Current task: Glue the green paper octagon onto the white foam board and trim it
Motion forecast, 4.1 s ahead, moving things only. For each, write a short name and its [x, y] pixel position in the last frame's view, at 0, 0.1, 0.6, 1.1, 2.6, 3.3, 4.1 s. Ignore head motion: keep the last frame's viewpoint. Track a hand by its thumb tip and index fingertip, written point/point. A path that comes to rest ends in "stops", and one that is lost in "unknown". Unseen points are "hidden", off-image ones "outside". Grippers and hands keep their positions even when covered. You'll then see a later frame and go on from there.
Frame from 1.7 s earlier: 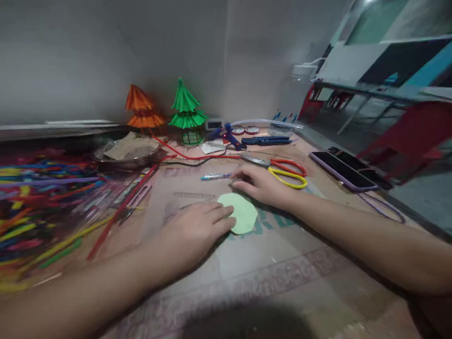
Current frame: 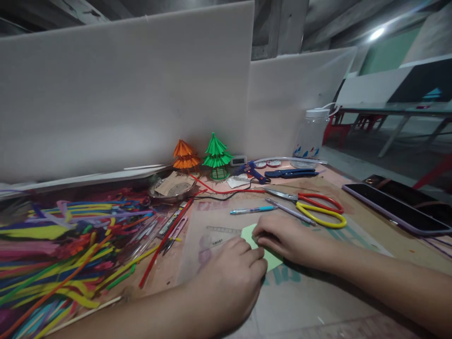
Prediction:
left hand: [259, 275]/[266, 272] [259, 275]/[265, 272] [260, 276]/[266, 271] [258, 275]/[265, 270] [259, 274]/[263, 262] stops
right hand: [257, 237]/[256, 241] [257, 230]/[256, 235] [257, 229]/[252, 233] [259, 223]/[254, 220] [248, 220]/[248, 219] [249, 222]/[248, 220] [248, 217]/[248, 215]

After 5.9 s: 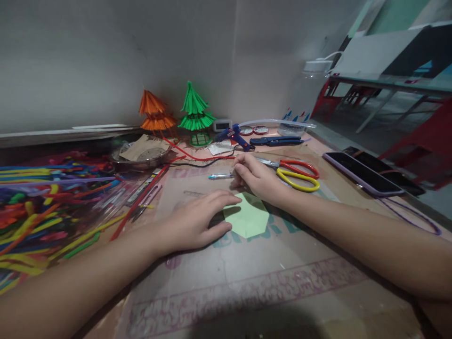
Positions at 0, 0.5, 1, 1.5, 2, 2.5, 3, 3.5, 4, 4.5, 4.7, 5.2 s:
light green paper octagon: [246, 215] [247, 215] [240, 217] [237, 218] [237, 218] [237, 218] [237, 218] [237, 218] [237, 218] [239, 211] [237, 213] [237, 216]
left hand: [229, 224]/[239, 203] [248, 249]/[252, 234] [224, 221]/[231, 227] [231, 242]/[239, 237] [239, 249]/[242, 238] [240, 249]/[241, 238] [239, 250]/[240, 242] [238, 251]/[241, 239] [238, 250]/[245, 237] [229, 228]/[235, 221] [225, 226]/[232, 225] [227, 236]/[236, 236]
right hand: [232, 166]/[235, 168] [233, 167]/[235, 171] [231, 175]/[234, 178] [236, 203]/[234, 204] [235, 198]/[232, 202] [233, 201]/[232, 202] [233, 210]/[235, 210] [235, 197]/[236, 197] [239, 176]/[240, 175] [239, 179]/[239, 178] [240, 180]/[240, 179] [235, 195]/[235, 194]

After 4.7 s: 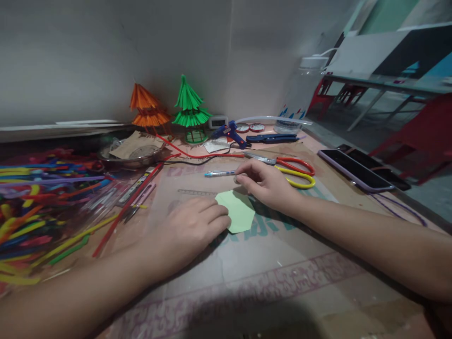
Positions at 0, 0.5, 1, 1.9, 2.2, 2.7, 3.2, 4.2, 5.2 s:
left hand: [222, 225]/[229, 224] [225, 235]/[233, 234] [227, 245]/[241, 228] [228, 245]/[241, 227] [230, 246]/[241, 227] [234, 246]/[242, 227] [238, 245]/[242, 226] [232, 235]/[234, 228] [237, 247]/[236, 238]
right hand: [237, 178]/[237, 176] [232, 193]/[232, 192] [228, 199]/[230, 203] [237, 208]/[234, 204] [234, 200]/[232, 199] [236, 204]/[233, 205] [237, 207]/[235, 205] [237, 172]/[237, 175] [239, 213]/[239, 213]

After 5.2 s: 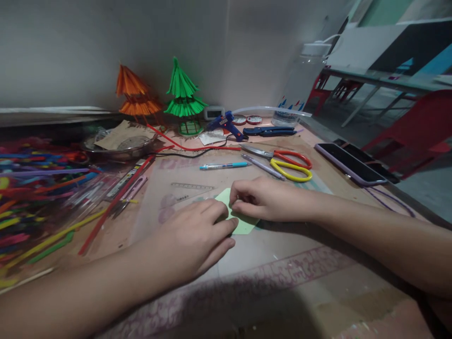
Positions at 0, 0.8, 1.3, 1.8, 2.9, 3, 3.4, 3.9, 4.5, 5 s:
left hand: [233, 241]/[232, 232] [232, 241]/[230, 234] [220, 244]/[242, 232] [232, 241]/[242, 231] [232, 242]/[243, 230] [231, 241]/[244, 229] [231, 241]/[242, 228] [236, 240]/[236, 228] [235, 234]/[230, 208] [226, 218]/[234, 192]
right hand: [234, 206]/[235, 207] [232, 201]/[238, 199] [234, 193]/[228, 186] [238, 204]/[236, 207] [232, 191]/[233, 193] [230, 190]/[230, 194] [227, 193]/[228, 195] [233, 169]/[228, 166] stops

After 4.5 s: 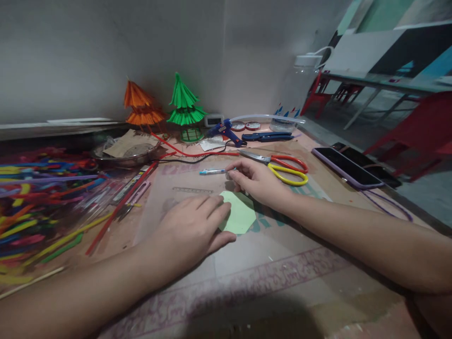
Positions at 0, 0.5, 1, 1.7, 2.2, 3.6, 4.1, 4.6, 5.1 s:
clear plastic triangle ruler: [188, 194] [188, 194] [179, 197] [178, 196] [183, 195] stops
left hand: [233, 236]/[228, 211] [224, 221]/[232, 195] [226, 224]/[227, 195] [213, 201]/[223, 178] [230, 243]/[236, 230] stops
right hand: [229, 173]/[226, 172] [230, 176]/[226, 174] [229, 178]/[225, 175] [230, 179]/[225, 175] [227, 199]/[225, 198] [223, 188]/[223, 189] [222, 192]/[223, 192] [224, 181]/[223, 179] [234, 192]/[234, 194]

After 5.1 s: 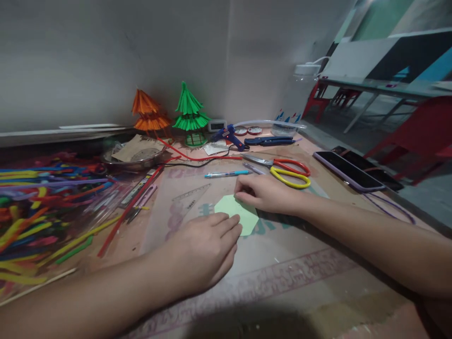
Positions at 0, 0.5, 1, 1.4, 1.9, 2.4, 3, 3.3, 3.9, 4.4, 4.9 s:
light green paper octagon: [236, 215] [236, 215] [236, 215] [236, 215] [236, 215] [239, 214] [186, 164] [160, 133] [163, 182] stops
light blue pen: [227, 174] [227, 174] [227, 174] [227, 174] [227, 174] [227, 174] [227, 174] [227, 174] [225, 174] [230, 156] [250, 159]
left hand: [237, 245]/[242, 230] [237, 246]/[242, 231] [238, 244]/[244, 229] [237, 244]/[243, 229] [224, 218]/[232, 215] [225, 214]/[232, 183] [185, 157]/[182, 166] [150, 130]/[156, 142] [159, 176]/[163, 169] [195, 199]/[193, 195] [196, 199]/[195, 192]
right hand: [238, 195]/[239, 197] [240, 188]/[240, 189] [249, 203]/[249, 203] [249, 199]/[250, 197] [250, 192]/[252, 188] [247, 189]/[252, 184] [261, 155]/[263, 154] [209, 191]/[209, 191] [238, 165]/[231, 162] [245, 160]/[245, 159] [239, 187]/[232, 172]

